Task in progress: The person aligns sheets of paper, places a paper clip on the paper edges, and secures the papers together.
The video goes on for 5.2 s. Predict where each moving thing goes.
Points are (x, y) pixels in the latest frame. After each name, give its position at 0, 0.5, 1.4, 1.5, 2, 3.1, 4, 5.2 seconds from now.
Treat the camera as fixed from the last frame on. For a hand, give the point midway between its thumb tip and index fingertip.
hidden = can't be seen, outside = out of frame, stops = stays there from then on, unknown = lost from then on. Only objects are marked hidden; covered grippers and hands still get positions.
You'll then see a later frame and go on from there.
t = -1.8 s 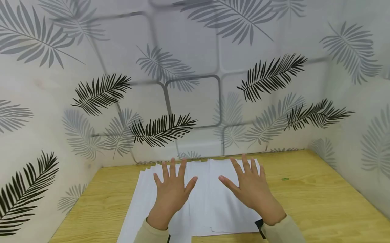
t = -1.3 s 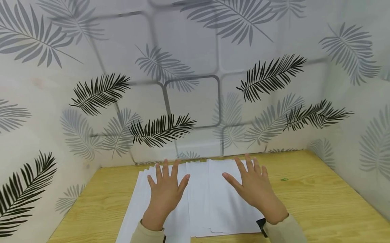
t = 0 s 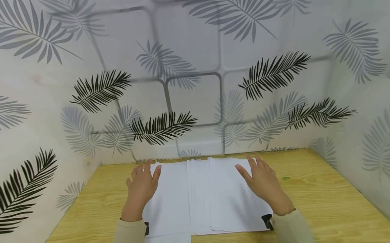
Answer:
left hand: (159, 160) (147, 166) (140, 179) (140, 180) (138, 184) (137, 185) (140, 184) (146, 184)
right hand: (240, 157) (243, 161) (252, 168) (253, 173) (257, 173) (263, 179) (263, 179) (259, 181)

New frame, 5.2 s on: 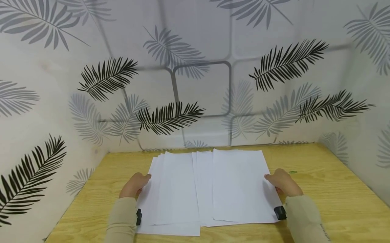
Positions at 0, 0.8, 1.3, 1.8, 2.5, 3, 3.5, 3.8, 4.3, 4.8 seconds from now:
left hand: (152, 174) (156, 174) (157, 174) (158, 172) (159, 172) (161, 172) (165, 171) (166, 171) (168, 172) (171, 172)
right hand: (265, 175) (262, 176) (261, 176) (260, 176) (257, 176) (256, 177) (255, 177) (254, 177) (251, 178) (250, 178)

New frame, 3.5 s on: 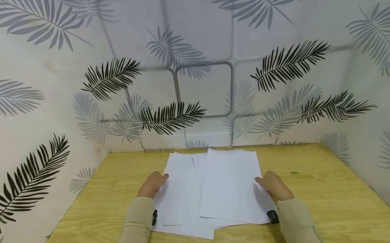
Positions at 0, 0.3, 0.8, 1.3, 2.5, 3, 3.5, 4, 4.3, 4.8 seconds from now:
left hand: (167, 171) (168, 171) (170, 171) (173, 171) (179, 171) (181, 171) (185, 172) (187, 172) stops
right hand: (256, 177) (255, 177) (252, 178) (251, 178) (246, 179) (244, 178) (242, 177) (239, 178) stops

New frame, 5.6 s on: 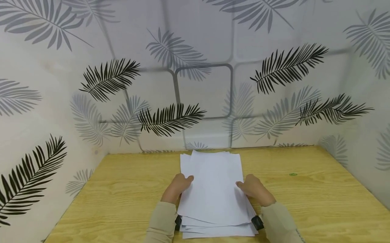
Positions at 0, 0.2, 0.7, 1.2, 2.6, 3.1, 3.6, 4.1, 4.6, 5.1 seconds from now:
stack of white paper sheets: (214, 192) (214, 192) (216, 190) (216, 191) (222, 182) (220, 171) (219, 154) (219, 146) (217, 147) (216, 150)
left hand: (189, 172) (190, 172) (188, 168) (188, 170) (198, 167) (194, 160) (191, 151) (191, 145) (191, 149) (192, 151)
right hand: (238, 181) (238, 181) (239, 180) (240, 180) (244, 182) (244, 168) (245, 154) (244, 150) (242, 151) (239, 149)

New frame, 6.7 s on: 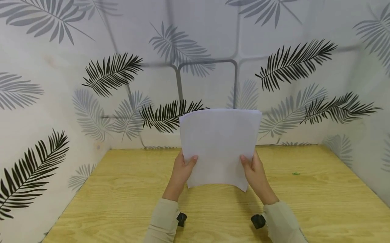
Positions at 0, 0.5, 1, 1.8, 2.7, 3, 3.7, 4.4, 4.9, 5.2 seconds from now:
stack of white paper sheets: (219, 150) (218, 151) (219, 154) (219, 155) (219, 154) (218, 153) (219, 158) (220, 177) (222, 182) (223, 184)
left hand: (195, 148) (195, 149) (192, 140) (189, 124) (191, 136) (192, 138) (193, 140) (194, 148) (197, 153) (198, 154)
right hand: (239, 148) (238, 149) (242, 141) (248, 124) (240, 138) (236, 146) (238, 145) (236, 155) (237, 160) (238, 162)

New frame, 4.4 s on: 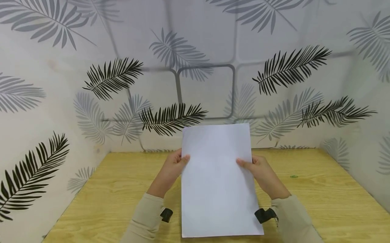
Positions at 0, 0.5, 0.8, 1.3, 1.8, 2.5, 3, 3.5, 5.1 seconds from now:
stack of white paper sheets: (219, 179) (221, 184) (221, 186) (223, 188) (224, 190) (225, 190) stops
right hand: (234, 157) (236, 163) (236, 165) (237, 165) (239, 168) (246, 171) (252, 172) (257, 171) unknown

